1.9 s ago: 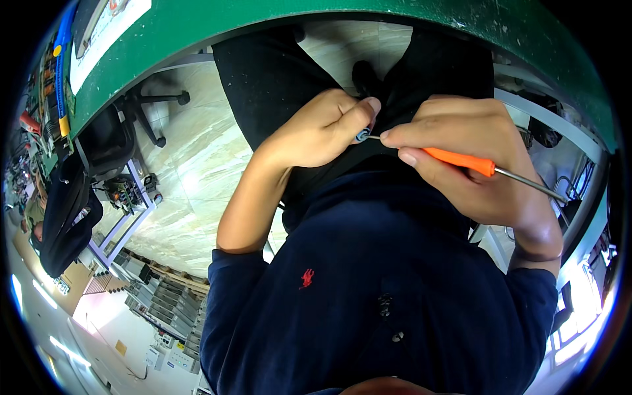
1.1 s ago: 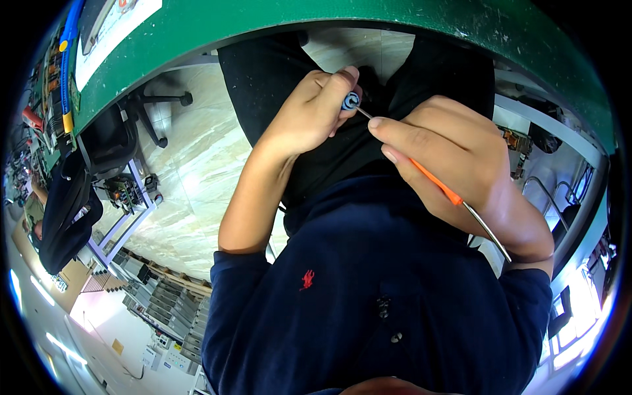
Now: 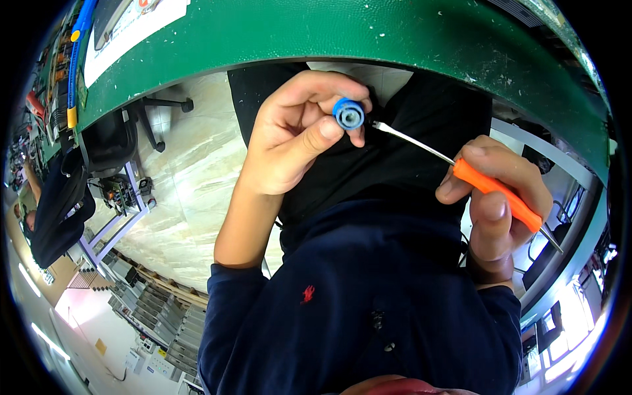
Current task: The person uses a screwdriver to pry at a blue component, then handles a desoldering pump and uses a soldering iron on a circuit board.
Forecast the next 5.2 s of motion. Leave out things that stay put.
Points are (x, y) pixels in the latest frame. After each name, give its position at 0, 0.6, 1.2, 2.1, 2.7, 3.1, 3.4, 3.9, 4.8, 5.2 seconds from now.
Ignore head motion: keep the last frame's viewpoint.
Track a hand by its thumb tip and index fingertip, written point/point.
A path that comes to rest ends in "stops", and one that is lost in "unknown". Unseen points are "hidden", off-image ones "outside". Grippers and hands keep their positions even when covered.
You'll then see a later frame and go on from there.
orange-handled screwdriver: (496, 189) (472, 199) (462, 197) (494, 188) (465, 209) (467, 198) (488, 181) (492, 181) (490, 186) (506, 199)
blue desoldering pump nozzle with white tip: (349, 114) (352, 124) (355, 125) (362, 125) (354, 132) (355, 134) (378, 140) (391, 155) (365, 119) (363, 130)
left hand: (334, 131)/(356, 88) (358, 147)/(342, 101) (362, 141)/(358, 105) (377, 136)/(364, 108) (373, 134)/(349, 114) (361, 141)/(343, 119) (389, 145)/(371, 129) (393, 158)/(384, 145) (367, 141)/(383, 98) (371, 148)/(377, 108)
right hand: (491, 205)/(465, 141) (451, 217)/(434, 158) (432, 181)/(421, 142) (468, 171)/(453, 145) (432, 199)/(426, 162) (438, 183)/(424, 149) (458, 161)/(437, 146) (466, 167)/(441, 156) (460, 182)/(473, 153) (485, 208)/(486, 163)

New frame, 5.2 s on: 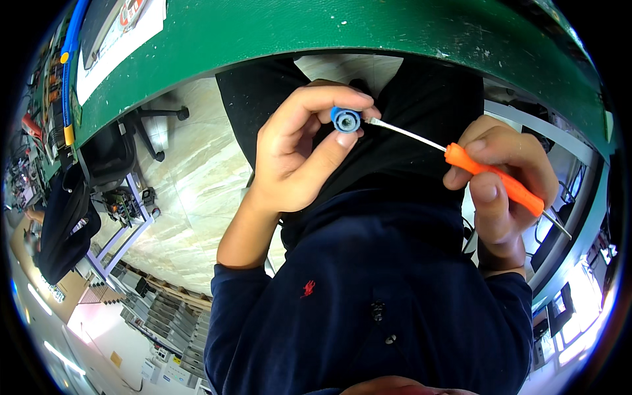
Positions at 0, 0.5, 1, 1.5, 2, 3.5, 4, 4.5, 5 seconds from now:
orange-handled screwdriver: (497, 177) (468, 198) (493, 179) (470, 163) (493, 136) (507, 163) (466, 188) (410, 189) (426, 175)
blue desoldering pump nozzle with white tip: (346, 119) (351, 128) (337, 110) (357, 111) (370, 128) hidden hidden (389, 116) (391, 123)
left hand: (355, 137)/(357, 96) (361, 143)/(349, 105) (349, 124)/(346, 84) (366, 121)/(363, 100) (369, 132)/(363, 118) (430, 166)/(412, 145) (415, 131)/(418, 112) (411, 113)/(389, 106) (412, 122)/(389, 123)
right hand: (474, 188)/(473, 141) (431, 211)/(440, 166) (490, 210)/(466, 153) (462, 170)/(469, 155) (489, 145)/(506, 131) (577, 227)/(518, 183) (525, 269)/(468, 212) (434, 271)/(424, 200) (408, 208)/(434, 188)

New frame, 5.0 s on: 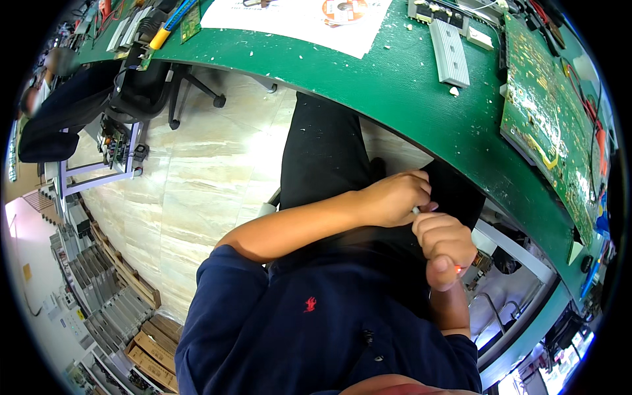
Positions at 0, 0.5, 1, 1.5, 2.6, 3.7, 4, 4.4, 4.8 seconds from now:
orange-handled screwdriver: (445, 249) (444, 249) (468, 243) (565, 297) (575, 232) (542, 317) (554, 271) (490, 266) (469, 229)
blue desoldering pump nozzle with white tip: (416, 209) (419, 209) (422, 213) (528, 239) (536, 213) (438, 198) (417, 195) (423, 194) (431, 192)
left hand: (430, 215)/(414, 209) (435, 211)/(415, 209) (430, 226)/(428, 211) (428, 237)/(442, 204) (427, 222)/(429, 209) (421, 219)/(417, 216) (421, 204)/(422, 196) (420, 188)/(428, 184) (422, 197)/(432, 180)
right hand: (436, 262)/(441, 260) (445, 261)/(439, 261) (493, 257)/(469, 259) unknown

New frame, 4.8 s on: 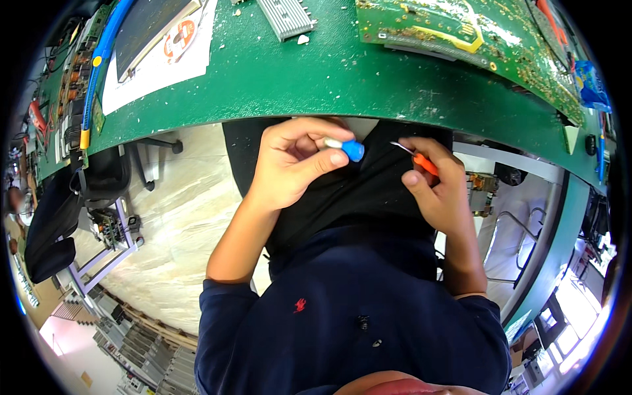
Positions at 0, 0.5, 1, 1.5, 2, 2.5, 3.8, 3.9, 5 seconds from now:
orange-handled screwdriver: (427, 165) (432, 168) (437, 165) (432, 173) (441, 182) (437, 179) (477, 173) (476, 172) (521, 152)
blue desoldering pump nozzle with white tip: (350, 149) (358, 155) (356, 146) (352, 156) (355, 174) (358, 163) (377, 134) (377, 134) (390, 110)
left hand: (342, 158)/(346, 136) (351, 170)/(345, 148) (351, 163)/(342, 145) (349, 170)/(346, 139) (349, 179)/(352, 168) (348, 169)/(351, 168) (394, 152)/(391, 109) (397, 150)/(389, 115) (406, 123)/(401, 88)
right hand: (400, 170)/(407, 150) (410, 162)/(412, 151) (414, 154)/(415, 147) (405, 164)/(411, 149) (408, 179)/(416, 166) (408, 172)/(412, 158) (440, 162)/(450, 134) (438, 163)/(448, 136) (486, 141)/(495, 112)

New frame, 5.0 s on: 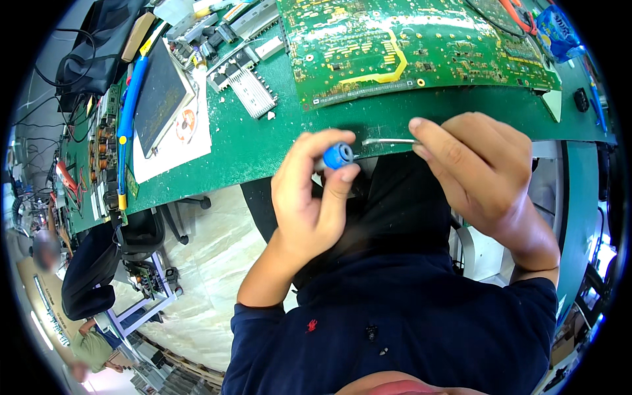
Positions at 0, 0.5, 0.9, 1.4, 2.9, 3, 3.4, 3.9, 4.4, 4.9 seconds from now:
orange-handled screwdriver: (466, 150) (466, 141) (458, 148) (457, 155) (454, 183) (453, 181) (476, 134) (427, 168) (411, 184) (414, 189)
blue desoldering pump nozzle with white tip: (338, 156) (345, 144) (333, 144) (352, 154) (358, 214) (352, 211) (276, 176) (282, 183) (294, 183) (323, 207)
left hand: (353, 162)/(343, 135) (356, 149)/(349, 115) (345, 148)/(337, 112) (355, 155)/(357, 124) (355, 223)/(370, 187) (351, 223)/(365, 186) (293, 192)/(294, 157) (297, 193)/(296, 148) (309, 189)/(301, 149) (319, 209)/(330, 179)
right hand: (433, 152)/(421, 127) (432, 136)/(415, 111) (427, 144)/(408, 118) (435, 164)/(410, 130) (426, 196)/(404, 173) (423, 193)/(402, 170) (431, 143)/(413, 125) (401, 169)/(367, 148) (385, 188)/(358, 155) (391, 205)/(382, 191)

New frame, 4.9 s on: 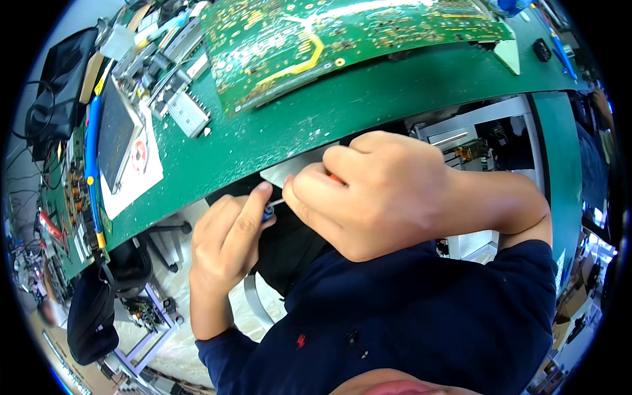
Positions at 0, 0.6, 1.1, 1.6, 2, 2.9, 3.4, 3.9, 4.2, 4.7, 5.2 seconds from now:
orange-handled screwdriver: (357, 175) (364, 154) (347, 152) (353, 156) (405, 98) (369, 152) (360, 160) (375, 175) (376, 176) (378, 171) (384, 186)
blue desoldering pump nozzle with white tip: (268, 211) (268, 217) (242, 198) (258, 214) (204, 221) (243, 178) (268, 199) (296, 228) (298, 216) (303, 233) (311, 240)
left hand: (268, 214)/(266, 183) (269, 230)/(265, 191) (257, 201)/(247, 173) (275, 208)/(256, 202) (207, 226)/(209, 203) (254, 182)/(241, 148) (264, 208)/(291, 171) (298, 238)/(316, 211) (299, 223)/(318, 199) (307, 242)/(324, 208) (310, 255)/(322, 252)
right hand: (336, 196)/(323, 184) (334, 185)/(300, 172) (313, 185)/(325, 173) (323, 199)/(354, 190) (350, 131)/(362, 108) (349, 160)/(296, 150) (344, 188)/(320, 172) (346, 212)/(348, 211) (346, 206)/(348, 205) (347, 209)/(340, 203) (352, 221)/(350, 218)

